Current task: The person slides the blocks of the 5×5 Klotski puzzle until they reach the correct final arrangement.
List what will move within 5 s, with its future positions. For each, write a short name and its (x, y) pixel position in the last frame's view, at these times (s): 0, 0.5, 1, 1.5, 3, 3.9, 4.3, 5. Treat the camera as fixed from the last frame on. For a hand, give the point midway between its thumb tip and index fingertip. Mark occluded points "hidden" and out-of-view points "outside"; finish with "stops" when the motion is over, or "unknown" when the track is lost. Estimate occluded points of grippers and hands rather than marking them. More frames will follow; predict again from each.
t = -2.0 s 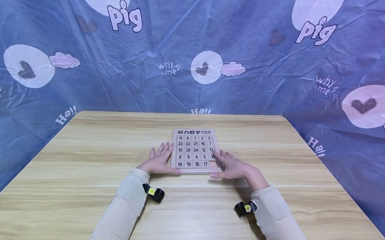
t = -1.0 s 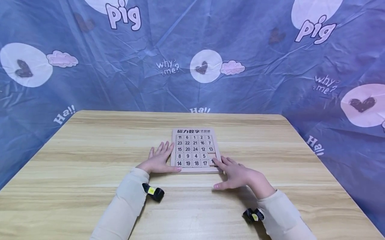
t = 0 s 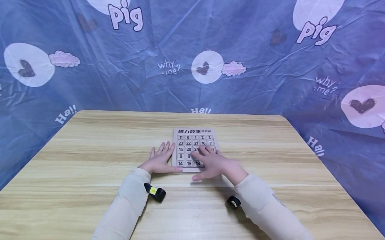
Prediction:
number 10 puzzle tile: hidden hidden hidden hidden hidden (215, 164) (212, 164) (207, 164)
number 8 puzzle tile: (181, 156) (181, 156) hidden hidden (190, 156) stops
number 9 puzzle tile: (189, 156) (189, 156) hidden hidden hidden (198, 156) stops
number 18 puzzle tile: (198, 163) (198, 163) (198, 163) (198, 163) (198, 163) (198, 163) (195, 164) (190, 164)
number 17 puzzle tile: (206, 164) (206, 164) (206, 164) (206, 164) (206, 164) (206, 164) (203, 164) (198, 164)
right hand: (195, 166) (184, 168) unknown

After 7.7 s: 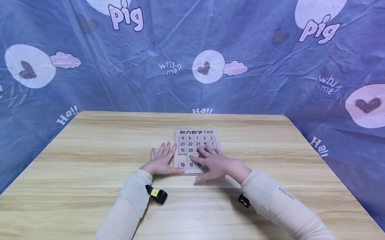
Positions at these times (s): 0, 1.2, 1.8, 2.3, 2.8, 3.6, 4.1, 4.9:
number 10 puzzle tile: (208, 165) (208, 165) (208, 165) (205, 164) (199, 165) stops
number 4 puzzle tile: (211, 157) (211, 157) (211, 157) (211, 157) (211, 157) (215, 159) (215, 164) hidden
number 5 puzzle tile: hidden hidden (217, 164) (213, 164) (208, 165) stops
number 19 puzzle tile: (183, 165) hidden (182, 157) (182, 157) (182, 157) (182, 157) (182, 157) (186, 157)
number 18 puzzle tile: (191, 165) (191, 165) (191, 165) (187, 164) (182, 165) stops
number 17 puzzle tile: (200, 165) (200, 165) (200, 165) (196, 164) (191, 165) stops

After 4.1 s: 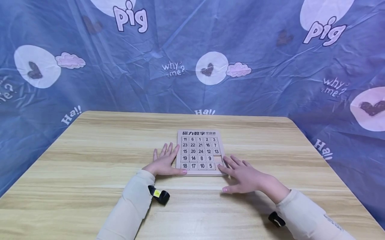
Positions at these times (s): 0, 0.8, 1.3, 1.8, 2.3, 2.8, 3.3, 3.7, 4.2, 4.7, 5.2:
number 10 puzzle tile: (202, 166) (202, 166) (202, 166) (202, 166) (202, 166) (202, 166) (202, 166) (202, 166) (194, 166) stops
number 4 puzzle tile: (219, 166) hidden hidden hidden hidden hidden hidden (219, 166) (211, 166) stops
number 5 puzzle tile: (211, 166) (211, 166) (211, 166) (211, 166) (211, 166) (211, 166) (211, 166) (211, 166) (202, 166) stops
number 14 puzzle tile: (193, 159) (193, 159) (199, 159) hidden hidden hidden (201, 159) stops
number 19 puzzle tile: (185, 159) (188, 159) (191, 159) stops
number 18 puzzle tile: (185, 166) (185, 166) (185, 166) (185, 166) (185, 162) (185, 158) stops
number 17 puzzle tile: (194, 166) (194, 166) (194, 166) (194, 166) (194, 166) (194, 166) (194, 166) (194, 166) (185, 166) stops

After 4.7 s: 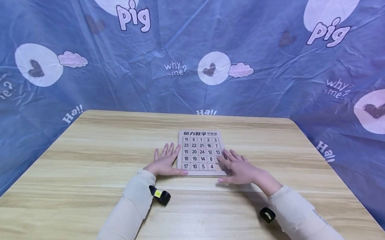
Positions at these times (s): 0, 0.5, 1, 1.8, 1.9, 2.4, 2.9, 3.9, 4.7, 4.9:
number 19 puzzle tile: (195, 159) (195, 159) (195, 159) (195, 159) (195, 159) (200, 159) stops
number 18 puzzle tile: (186, 159) (186, 159) (186, 159) (190, 159) (190, 159) (192, 159) stops

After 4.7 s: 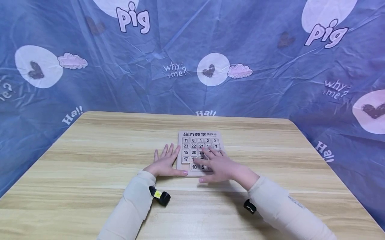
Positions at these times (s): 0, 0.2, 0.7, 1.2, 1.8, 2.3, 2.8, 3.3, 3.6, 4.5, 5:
number 10 puzzle tile: (195, 167) (195, 167) (195, 167) (188, 167) stops
number 9 puzzle tile: hidden hidden (221, 167) (214, 167) (212, 167) (212, 167) (212, 167) (212, 167) (212, 167) hidden hidden
number 4 puzzle tile: (212, 167) (212, 167) (212, 167) (205, 167) (204, 167) (204, 167) (204, 167) (204, 167) (204, 167) (204, 167) hidden
number 5 puzzle tile: (203, 167) (203, 167) (203, 167) (197, 167) stops
right hand: (200, 172) (213, 174) (225, 178) (218, 178) (221, 171) stops

